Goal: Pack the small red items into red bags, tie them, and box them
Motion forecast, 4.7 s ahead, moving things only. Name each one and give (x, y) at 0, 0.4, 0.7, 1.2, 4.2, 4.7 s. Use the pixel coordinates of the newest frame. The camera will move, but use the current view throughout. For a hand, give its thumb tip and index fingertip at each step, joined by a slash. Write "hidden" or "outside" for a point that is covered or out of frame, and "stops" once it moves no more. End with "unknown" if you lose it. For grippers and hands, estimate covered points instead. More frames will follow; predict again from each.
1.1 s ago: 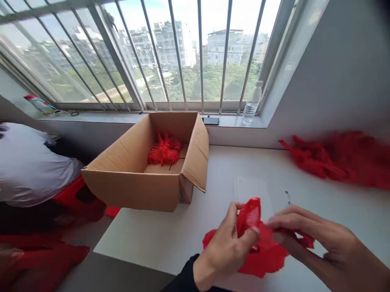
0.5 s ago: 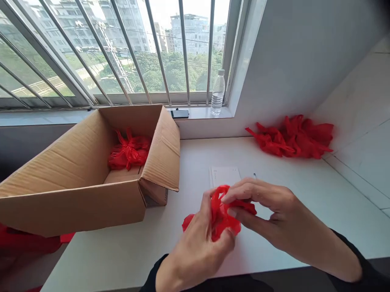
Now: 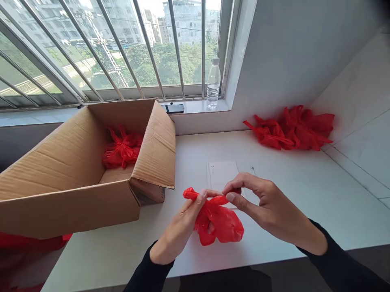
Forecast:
red plastic bag: (218, 221) (215, 223) (222, 228) (217, 226) hidden hidden
left hand: (210, 193)/(222, 205) (218, 220)/(220, 219) (205, 206)/(216, 197) (189, 237)/(194, 214) unknown
right hand: (227, 201)/(223, 203) (218, 201)/(208, 200) (213, 204)/(205, 204) (237, 206)/(236, 211) unknown

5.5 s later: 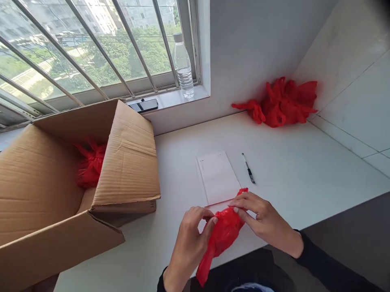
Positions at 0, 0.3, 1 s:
left hand: (214, 216)/(214, 223) (206, 223)/(205, 218) (193, 225)/(196, 222)
right hand: (237, 206)/(229, 207) (238, 215)/(231, 200) (248, 207)/(246, 210)

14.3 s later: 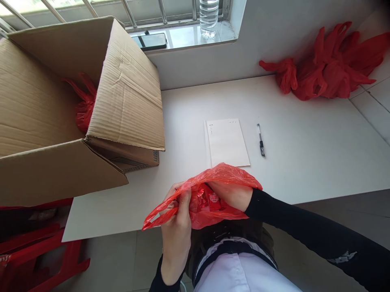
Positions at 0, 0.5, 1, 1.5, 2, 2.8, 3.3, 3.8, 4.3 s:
red plastic bag: (213, 197) (212, 196) (214, 199) (222, 201) (236, 201) (240, 188) (229, 183) (223, 190) (226, 186)
left hand: (189, 187)/(191, 190) (190, 188)/(193, 189) (187, 188)/(191, 185) (196, 212)/(203, 210) (187, 174)/(193, 197) (246, 198)/(242, 193) (203, 167)/(221, 169) (215, 182)/(228, 176) (203, 188)/(209, 163)

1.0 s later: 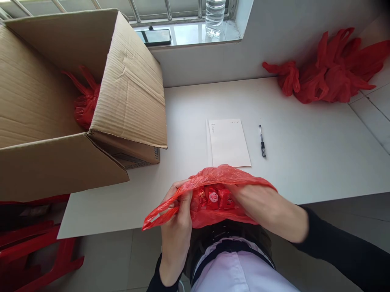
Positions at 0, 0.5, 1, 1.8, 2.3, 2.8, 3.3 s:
red plastic bag: (216, 197) (225, 200) (242, 199) (249, 185) (236, 181) (227, 188) (230, 184)
left hand: (190, 186)/(194, 183) (199, 210)/(207, 208) (193, 171)/(199, 194) (254, 196)/(248, 191) (208, 164)/(227, 167) (220, 180)/(234, 174) (206, 187)/(213, 160)
right hand: (235, 198)/(219, 197) (266, 196)/(252, 199) (274, 196)/(269, 196) (243, 196)/(237, 170) (260, 170)/(260, 177) (233, 158)/(218, 170) (240, 165)/(233, 166)

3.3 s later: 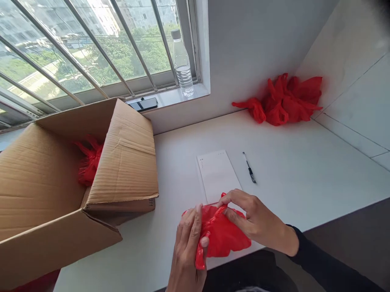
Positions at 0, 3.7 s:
red plastic bag: (221, 232) (116, 171)
left hand: (201, 237)/(201, 209) (118, 165)/(118, 161)

